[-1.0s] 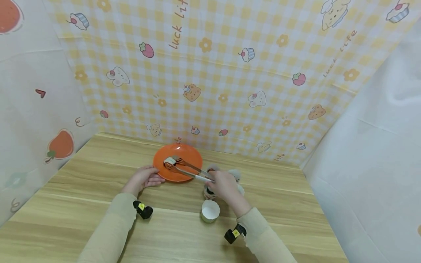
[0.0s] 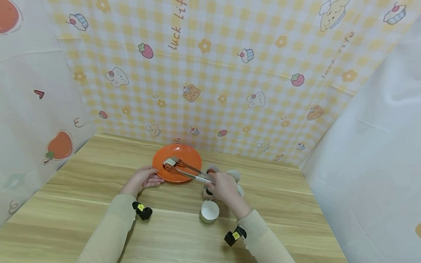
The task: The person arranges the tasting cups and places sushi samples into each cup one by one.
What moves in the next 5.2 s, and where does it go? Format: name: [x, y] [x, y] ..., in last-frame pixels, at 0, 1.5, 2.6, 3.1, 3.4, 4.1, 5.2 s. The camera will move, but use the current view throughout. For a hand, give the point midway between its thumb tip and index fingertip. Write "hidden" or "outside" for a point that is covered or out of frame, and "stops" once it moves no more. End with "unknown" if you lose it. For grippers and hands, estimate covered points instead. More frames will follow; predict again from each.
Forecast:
metal tongs with white grips: [193, 172] [196, 174] [203, 175] [208, 174] [212, 175] [221, 180] [239, 188]
white-topped sushi piece with seaweed wrap: [170, 163] [171, 165] [175, 164] [179, 163] [181, 164] [184, 169] [201, 177]
right hand: [203, 183] [208, 184] [217, 185] [224, 185] [228, 185] [237, 188] [256, 196]

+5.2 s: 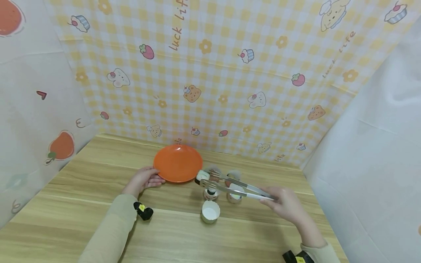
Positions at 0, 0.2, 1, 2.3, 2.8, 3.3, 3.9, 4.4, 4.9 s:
metal tongs with white grips: [239, 188] [243, 190] [251, 203] [251, 214] [251, 214] [252, 211] [253, 208] [254, 204] [256, 199]
white-topped sushi piece with seaweed wrap: [202, 178] [205, 180] [211, 195] [212, 207] [211, 207] [212, 211] stops
right hand: [257, 196] [260, 198] [270, 209] [272, 219] [270, 220] [271, 219] [271, 217] [272, 214] [272, 210]

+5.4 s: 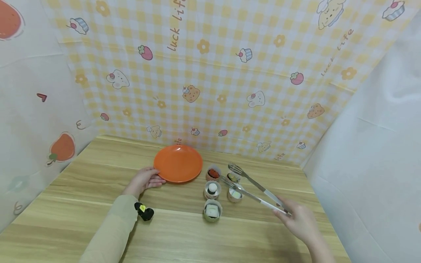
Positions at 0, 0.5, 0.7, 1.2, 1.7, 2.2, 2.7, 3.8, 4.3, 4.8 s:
metal tongs with white grips: [259, 194] [264, 187] [266, 185] [270, 183] [274, 182] [276, 181] [276, 181] [275, 185] stops
right hand: [273, 206] [278, 201] [281, 198] [283, 197] [284, 197] [284, 197] [282, 197] [279, 203] stops

